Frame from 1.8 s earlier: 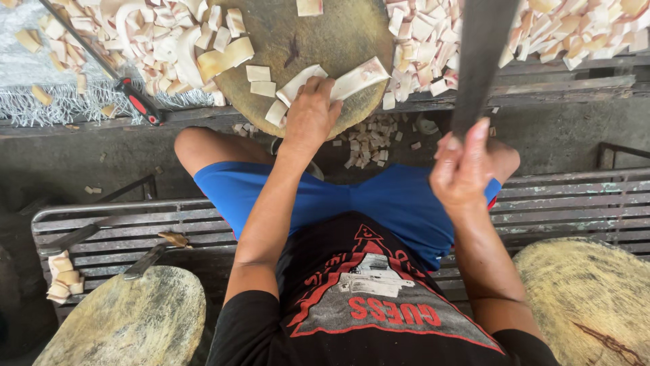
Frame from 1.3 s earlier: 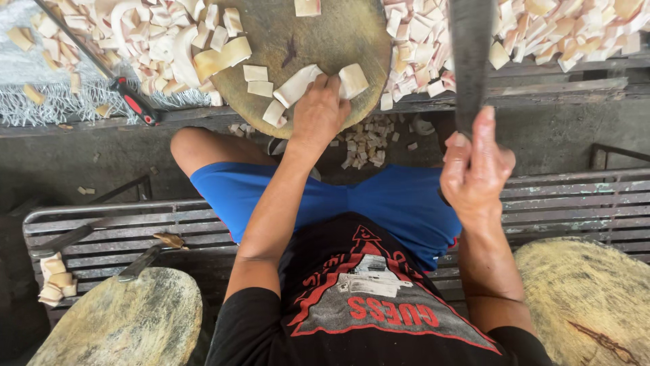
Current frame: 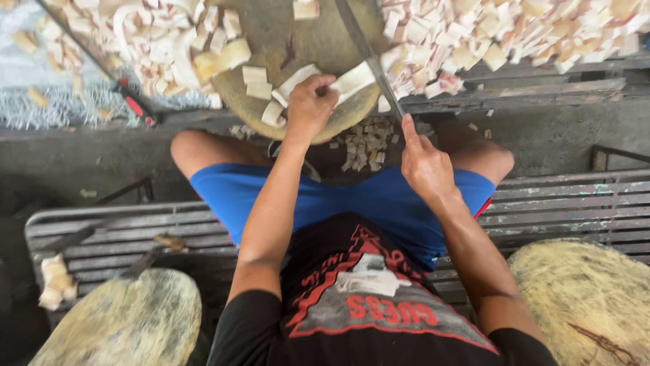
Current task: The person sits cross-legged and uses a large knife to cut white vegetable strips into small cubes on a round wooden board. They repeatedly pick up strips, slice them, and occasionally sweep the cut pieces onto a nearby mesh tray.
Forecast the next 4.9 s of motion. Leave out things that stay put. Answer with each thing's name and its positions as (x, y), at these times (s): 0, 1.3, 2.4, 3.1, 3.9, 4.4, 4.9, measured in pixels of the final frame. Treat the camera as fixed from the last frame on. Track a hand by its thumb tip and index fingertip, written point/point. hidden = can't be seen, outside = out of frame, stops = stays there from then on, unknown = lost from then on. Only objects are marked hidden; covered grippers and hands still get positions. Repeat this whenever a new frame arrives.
large knife: (376, 67) (445, 76) (416, 66) (394, 81) (358, 99) (298, 123) (433, 3)
short curved white strip: (294, 83) (294, 83) (353, 92) (345, 98) hidden hidden hidden
left hand: (335, 91)/(332, 80) (343, 91)/(328, 81) (347, 111)/(340, 85) (324, 112)/(331, 102) (287, 111)/(282, 86) (260, 127)/(227, 89) (259, 53)/(246, 17)
right hand: (411, 150)/(411, 117) (425, 153)/(444, 131) (435, 140)/(444, 109) (413, 159)/(418, 132) (404, 176)/(403, 148) (366, 174)/(351, 149) (449, 63)/(455, 28)

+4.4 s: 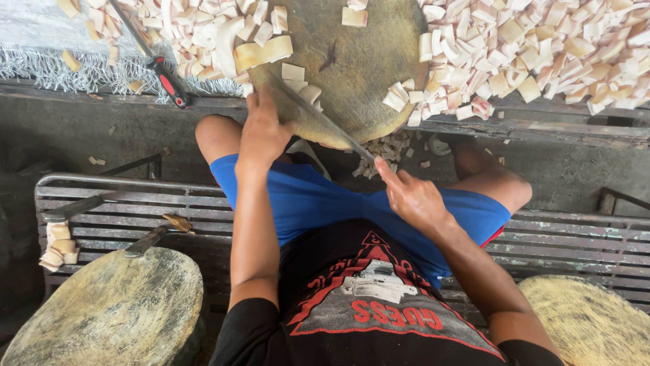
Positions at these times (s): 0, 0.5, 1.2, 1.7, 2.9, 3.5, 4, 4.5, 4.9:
large knife: (330, 124) (487, 20) (473, 95) (519, 106) (392, 107) (404, 103) (449, 74) (336, 30) outside
wide yellowish strip: (263, 52) (261, 51) (386, 80) (388, 97) (365, 114) (359, 116) hidden hidden hidden
left hand: (291, 123)/(264, 80) (301, 49)/(295, 12) (363, 98)/(377, 80) (372, 120)/(377, 102) (350, 125)/(356, 114) (345, 122)/(351, 114) (321, 113)/(325, 99) (225, 72)/(208, 48) (218, 62)/(198, 41)
right hand: (391, 185)/(380, 158) (492, 86)/(506, 52) (458, 149)/(482, 113) (480, 167)/(512, 154) (431, 182)/(433, 152) (434, 186)/(440, 157) (455, 137)/(464, 106) (381, 77)/(381, 47) outside

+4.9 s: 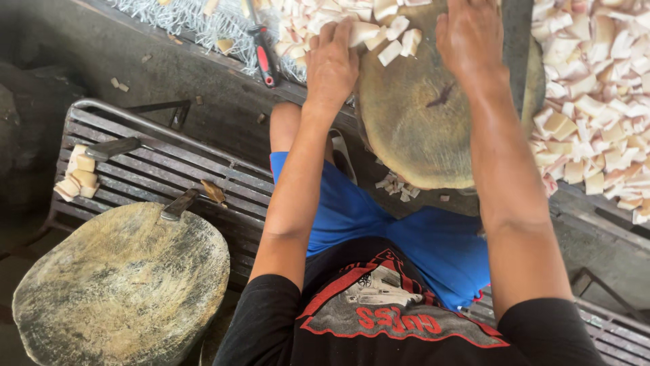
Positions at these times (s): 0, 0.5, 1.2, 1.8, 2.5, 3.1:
long pinkish white strip: hidden hidden hidden hidden (444, 62) (434, 90)
left hand: (353, 52)/(348, 21) (342, 5)/outside outside (369, 17)/outside (372, 52)/(373, 28) (376, 45)/(376, 13)
right hand: (451, 24)/(453, 4) outside outside outside (438, 70)/(447, 58) (409, 35)/(416, 12)

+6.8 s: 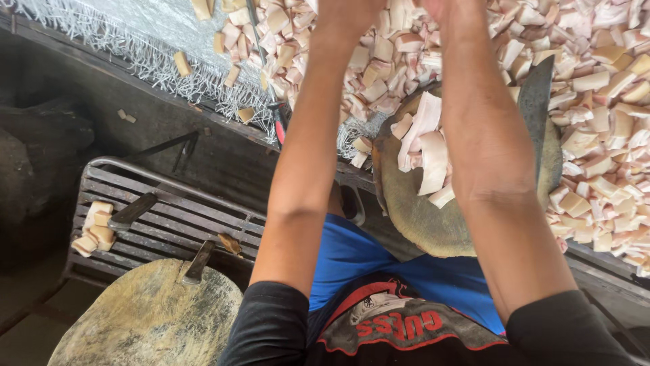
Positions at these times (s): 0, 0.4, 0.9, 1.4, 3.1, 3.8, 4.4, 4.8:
large knife: (533, 127) (533, 127) (533, 127) (533, 127) (533, 127) (522, 208) (525, 259) (534, 257)
broad white strip: (433, 163) (433, 163) (433, 163) (433, 163) (433, 163) (437, 162) (496, 224) (496, 239)
heap of cut white cubes: (366, 61) (366, 61) (365, 53) (349, 56) (317, 84) stops

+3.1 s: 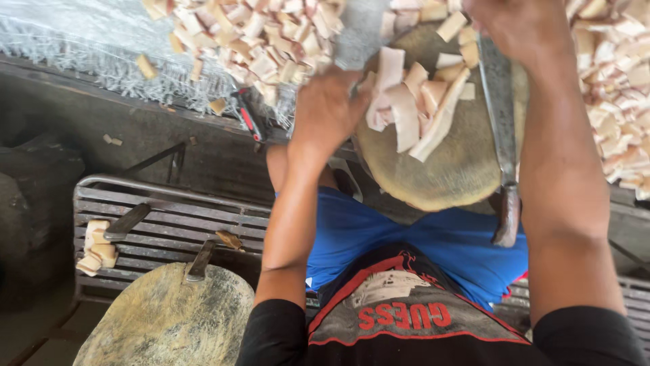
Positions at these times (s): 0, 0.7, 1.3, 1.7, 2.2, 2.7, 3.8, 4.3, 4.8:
large knife: (502, 127) (523, 150) (540, 204) (551, 203) (523, 194) (516, 188) (510, 191) (506, 195) (510, 187)
broad white strip: (404, 117) (406, 109) (481, 158) (484, 174) (479, 181) (493, 179) (475, 179) (475, 177) hidden
long straight white strip: (441, 117) (441, 117) (441, 117) (441, 117) (441, 117) (441, 117) (441, 117) (444, 119) (449, 136)
left hand: (371, 94)/(356, 64) (415, 133)/(401, 123) (448, 172)/(468, 153) (455, 193)/(479, 180) (455, 193)/(474, 185) (463, 195)/(487, 185) (455, 192)/(471, 183) (440, 157)/(440, 131) (459, 155)/(457, 130)
right hand: (490, 31)/(488, 33) (520, 189)/(539, 175) (518, 251)/(539, 227) (534, 258)/(565, 244) (516, 261)/(539, 240) (515, 258)/(536, 237) (515, 260)/(537, 241) (510, 262)/(529, 241) (513, 254)/(530, 232)

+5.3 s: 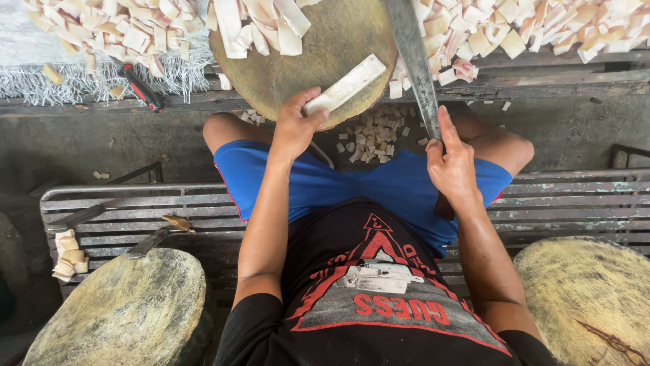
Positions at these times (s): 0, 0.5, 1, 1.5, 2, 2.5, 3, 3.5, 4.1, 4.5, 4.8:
large knife: (419, 76) (385, 68) (385, 64) (387, 65) (391, 65) (391, 74) (393, 77) (410, 41) (452, 56) (423, 60) (386, 57)
pale pink strip: (287, 36) (287, 36) (287, 36) (287, 36) (287, 36) (287, 36) (287, 36) (275, 24) outside (367, 67) (358, 70)
left hand: (324, 111)/(318, 88) (316, 119)/(310, 92) (325, 108)/(319, 86) (332, 106)/(327, 85) (337, 103)/(330, 82) (343, 103)/(333, 80) (288, 73)/(277, 52) (294, 42)/(272, 24) (295, 31)/(294, 1) (336, 100)/(345, 80) (322, 111)/(331, 88)
right hand: (438, 141)/(448, 104) (423, 147)/(427, 111) (421, 141)/(420, 106) (423, 144)/(424, 110) (426, 142)/(430, 108) (421, 151)/(428, 120) (418, 158)/(421, 127) (438, 113)/(441, 81) (453, 121)/(471, 86) (440, 140)/(454, 107) (421, 141)/(423, 105)

